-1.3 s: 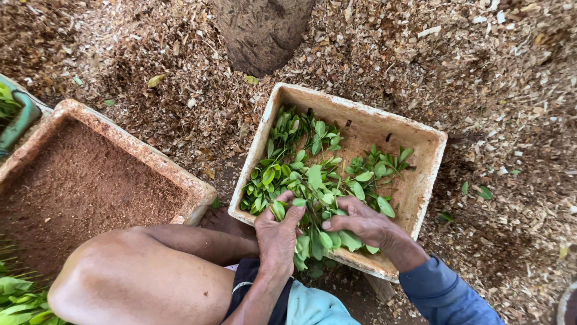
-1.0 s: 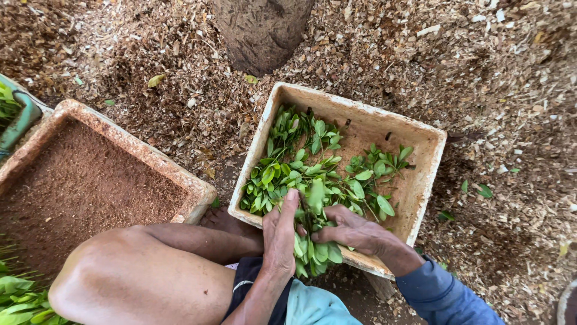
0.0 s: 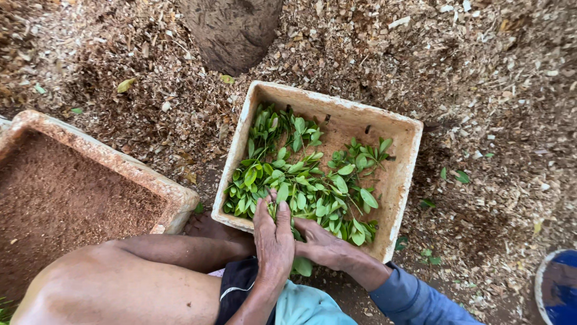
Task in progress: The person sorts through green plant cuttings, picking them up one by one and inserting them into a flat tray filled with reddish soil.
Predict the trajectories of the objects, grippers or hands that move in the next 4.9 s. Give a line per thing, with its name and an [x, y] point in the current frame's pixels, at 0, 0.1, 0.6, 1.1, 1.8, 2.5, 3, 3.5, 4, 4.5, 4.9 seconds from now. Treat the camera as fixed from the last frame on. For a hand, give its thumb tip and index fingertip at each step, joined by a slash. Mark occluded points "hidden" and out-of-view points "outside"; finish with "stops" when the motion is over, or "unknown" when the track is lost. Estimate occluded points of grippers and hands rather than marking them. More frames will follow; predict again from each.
bunch of green plant cuttings: [296, 237] [297, 236] [319, 216] [308, 221] [258, 188] [255, 188] [256, 186] [276, 177] [299, 175] [295, 163] [297, 168]
left hand: [281, 205]/[272, 194] [282, 202]/[270, 190] [267, 207]/[259, 194] [334, 260]/[334, 245] [282, 216]/[278, 219] [279, 220]/[260, 209] [279, 219]/[255, 205] [293, 209]/[271, 193] [333, 204]/[301, 186] [314, 183]/[278, 182] [324, 193]/[292, 186]
right hand: [282, 246]/[273, 215] [281, 244]/[275, 216] [323, 206]/[313, 202] [317, 233]/[300, 218] [351, 203]/[361, 206] [284, 138]/[304, 151] [323, 148]/[324, 144] [299, 197]/[302, 192] [319, 210]/[321, 208] [310, 229]/[309, 203] [321, 145]/[312, 141]

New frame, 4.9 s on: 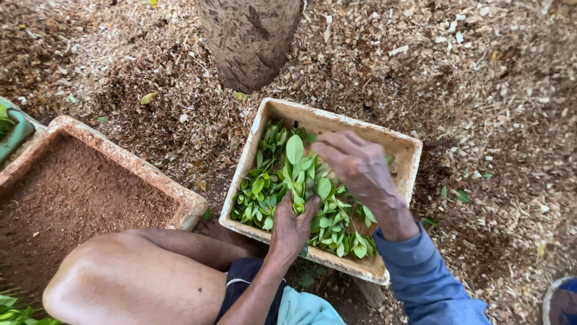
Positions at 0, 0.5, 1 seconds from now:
bunch of green plant cuttings: [300, 173] [283, 167] [197, 161]
left hand: [324, 195]/[295, 191] [313, 190]/[303, 180] [224, 197]/[229, 162]
right hand: [323, 152]/[315, 148] [318, 214]/[308, 206] [303, 211]/[303, 183]

